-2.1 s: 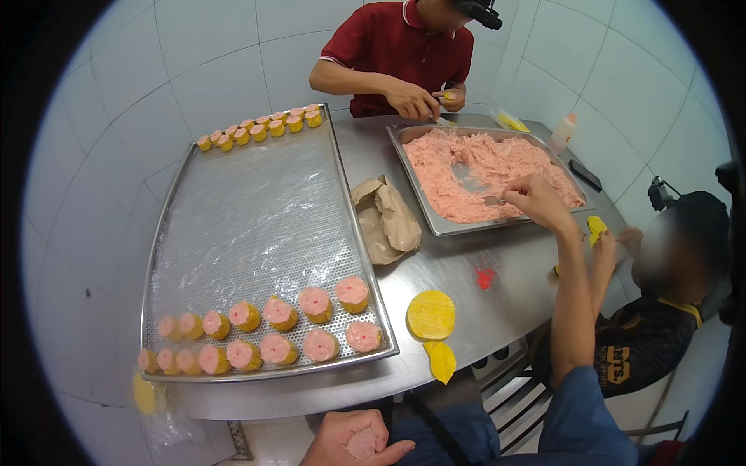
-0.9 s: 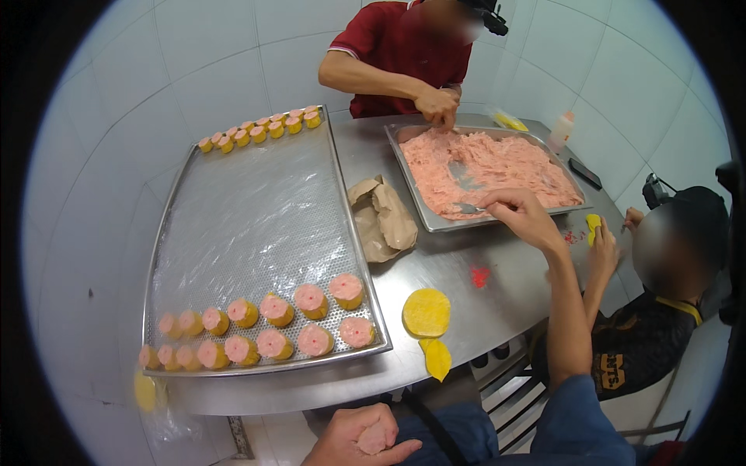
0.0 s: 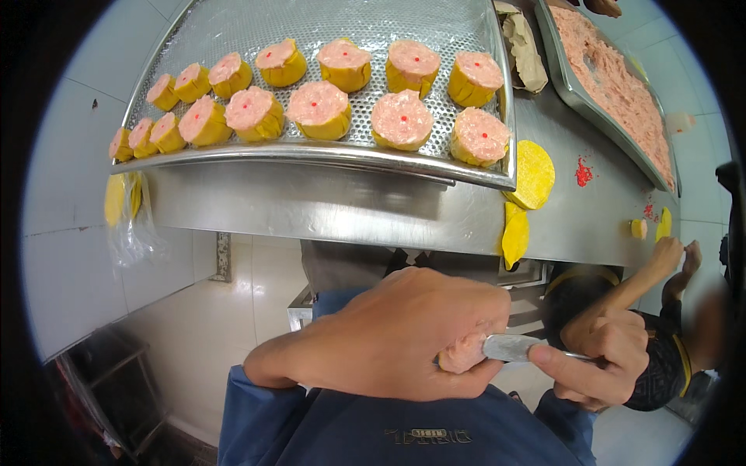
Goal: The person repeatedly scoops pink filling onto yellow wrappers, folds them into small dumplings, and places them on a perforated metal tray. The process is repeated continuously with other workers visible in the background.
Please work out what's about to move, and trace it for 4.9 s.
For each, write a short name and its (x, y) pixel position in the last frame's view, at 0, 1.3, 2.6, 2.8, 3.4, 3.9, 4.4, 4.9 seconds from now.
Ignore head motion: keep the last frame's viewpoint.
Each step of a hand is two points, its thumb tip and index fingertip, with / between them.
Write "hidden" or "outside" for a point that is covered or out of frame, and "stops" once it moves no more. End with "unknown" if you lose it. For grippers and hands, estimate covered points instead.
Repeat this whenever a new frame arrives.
small metal spatula: (539, 351) (531, 359) (541, 378) (543, 367) stops
yellow dumpling with pink filling: (464, 353) (469, 371) (467, 392) (467, 388) stops
left hand: (493, 368)/(467, 336) (503, 382)/(487, 353) (496, 401)/(490, 374) (498, 388)/(478, 363) (483, 395)/(478, 370) (485, 393)/(474, 370) (488, 397)/(472, 370) (494, 397)/(470, 368)
right hand: (544, 367)/(535, 360) (542, 384)/(529, 376) (532, 389)/(530, 396) (530, 397)/(531, 379) (535, 397)/(538, 373) (533, 393)/(538, 372) (529, 385)/(534, 375) (528, 390)/(534, 379)

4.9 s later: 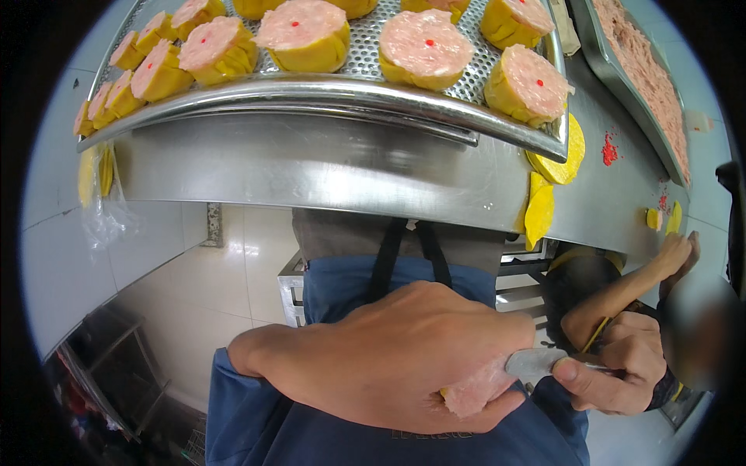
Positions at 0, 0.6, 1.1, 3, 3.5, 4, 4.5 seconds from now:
small metal spatula: (559, 366) (562, 362) (558, 359) (567, 363) (564, 349) (563, 283) (554, 331)
yellow dumpling with pink filling: (476, 389) (478, 380) (478, 380) (484, 377) (471, 367) (473, 369) (491, 346)
left hand: (508, 405)/(485, 373) (496, 412)/(486, 368) (499, 408)/(497, 365) (506, 413)/(500, 369) (506, 382)/(497, 346) (518, 431)/(578, 234) (516, 369)/(520, 320)
right hand: (538, 390)/(550, 383) (534, 378)/(550, 381) (536, 374)/(549, 377) (547, 374)/(560, 377) (554, 361)/(560, 363) (562, 298)/(562, 284) (579, 337)/(562, 324)

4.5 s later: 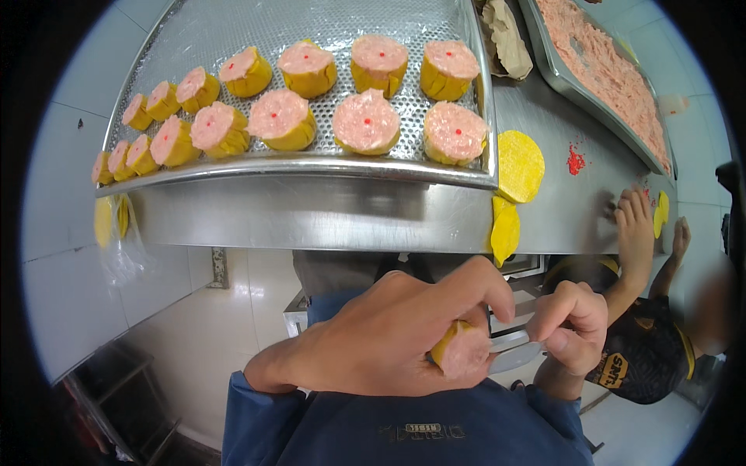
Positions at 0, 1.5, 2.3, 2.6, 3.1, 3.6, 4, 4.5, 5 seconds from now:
small metal spatula: (527, 336) (562, 306) (583, 199) (600, 222) (525, 307) (540, 251) (544, 195) (549, 187) (550, 186)
yellow dumpling with pink filling: (462, 352) (446, 353) (445, 318) (468, 316) (489, 298) (450, 246) (87, 95) (119, 124) (118, 126)
left hand: (490, 372)/(484, 326) (481, 370)/(470, 340) (463, 340)/(491, 300) (493, 333)/(508, 301) (498, 312)/(503, 284) (442, 268)/(460, 222) (121, 114)/(117, 70) (123, 126)/(130, 112) (123, 125)/(130, 111)
right hand: (550, 338)/(536, 329) (562, 321)/(565, 293) (595, 232)/(596, 203) (607, 250)/(607, 223) (548, 344)/(540, 312) (556, 284)/(555, 249) (559, 227)/(551, 203) (563, 215)/(556, 190) (564, 212)/(557, 187)

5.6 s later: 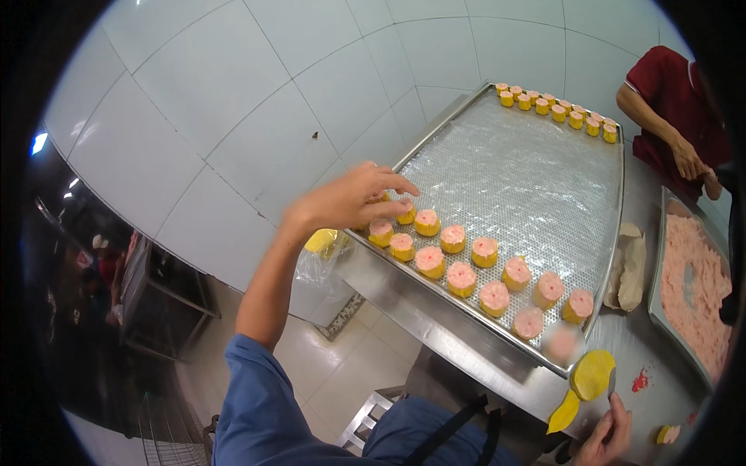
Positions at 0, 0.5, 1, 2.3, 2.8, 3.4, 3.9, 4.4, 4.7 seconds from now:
small metal spatula: (611, 390) (612, 390) outside (588, 419) (612, 427) (599, 413) (618, 420) (629, 398) (694, 342)
round yellow dumpling wrapper: (563, 412) (563, 412) (563, 412) (560, 424) (574, 420) (576, 419) (583, 411) (556, 433) (553, 420)
round yellow dumpling wrapper: (563, 412) (563, 412) (563, 412) (564, 425) (578, 422) (581, 419) (593, 415) stops
left hand: (400, 208)/(409, 196) (407, 211)/(415, 201) (501, 418)/(530, 379) (560, 432)/(573, 416) (568, 415)/(574, 398) (570, 422)/(579, 413) (564, 410)/(570, 403) (550, 416)/(562, 400) (547, 411)/(555, 402)
right hand: (611, 412)/(615, 394) (610, 411)/(615, 394) (529, 464)/(537, 454) (568, 429)/(576, 421) (584, 434)/(587, 433) (576, 426)/(582, 419) (595, 433)/(598, 433) (625, 413)/(632, 405) (696, 357)/(697, 349)

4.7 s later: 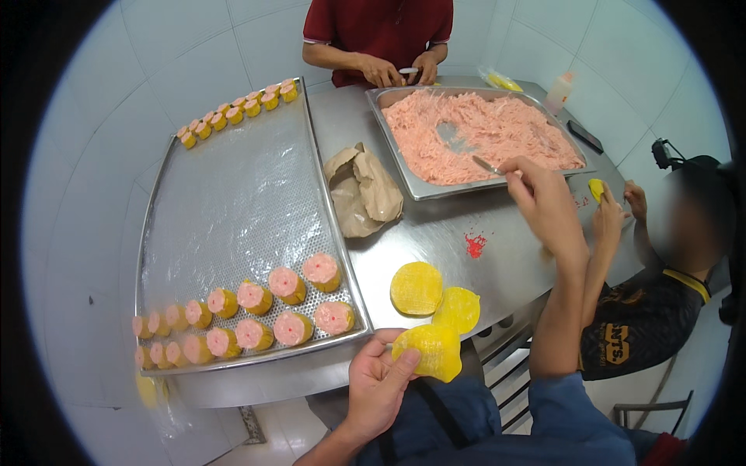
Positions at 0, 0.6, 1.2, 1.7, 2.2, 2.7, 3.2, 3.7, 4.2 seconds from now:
small metal spatula: (499, 172) (519, 147) (500, 146) (492, 150) (492, 144) (493, 149) (495, 147) (492, 157) (482, 325)
round yellow dumpling wrapper: (428, 352) (415, 343) (421, 345) (423, 349) (422, 350) (422, 350) (419, 349) (420, 349) (425, 348)
left hand: (409, 355)/(409, 342) (406, 334)/(427, 320) (412, 340)/(437, 330) (411, 345)/(432, 335) (410, 346)/(430, 336) (417, 345)/(439, 334) (416, 345)/(437, 333) (420, 342)/(440, 324) (403, 334)/(433, 303)
right hand: (514, 179)/(510, 173) (521, 144)/(524, 144) (504, 141)/(512, 149) (497, 145)/(510, 152) (493, 139)/(500, 147) (493, 142)/(492, 151) (497, 144)/(494, 150) (492, 155)/(487, 160) (498, 331)/(476, 314)

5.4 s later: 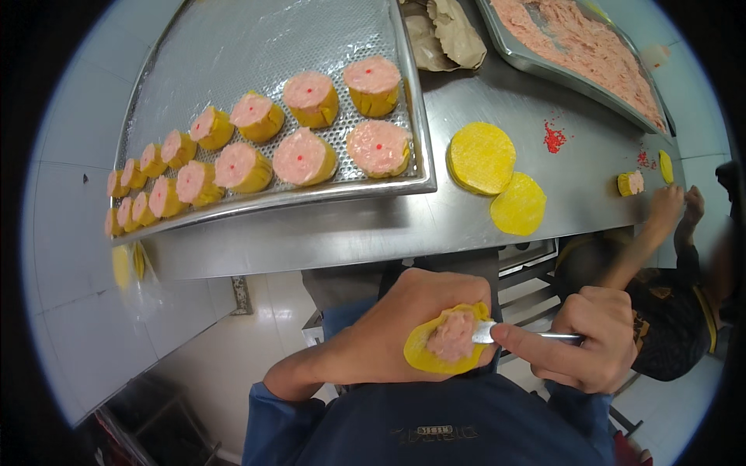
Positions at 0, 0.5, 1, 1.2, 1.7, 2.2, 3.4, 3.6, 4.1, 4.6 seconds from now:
small metal spatula: (522, 334) (519, 336) (536, 324) (537, 333) (528, 340) (604, 109) (584, 43) (603, 78) (526, 309) (523, 326)
round yellow dumpling wrapper: (446, 340) (451, 337) (450, 321) (435, 326) (442, 348) (399, 309) (392, 271) (408, 274) (470, 306) (463, 335)
left hand: (483, 351)/(473, 321) (485, 359)/(456, 330) (482, 350)/(459, 315) (480, 363)/(458, 325) (477, 366)/(447, 344) (454, 315)/(409, 314) (433, 293)/(402, 280) (449, 305)/(434, 274) (511, 328)/(480, 299) (491, 347)/(460, 325)
right hand: (532, 366)/(508, 336) (538, 367)/(512, 333) (537, 364)/(535, 330) (540, 365)/(539, 342) (537, 372)/(527, 350) (630, 142)/(623, 126) (584, 42)/(579, 48) (610, 88)/(598, 84) (551, 338)/(519, 310) (547, 357)/(522, 326)

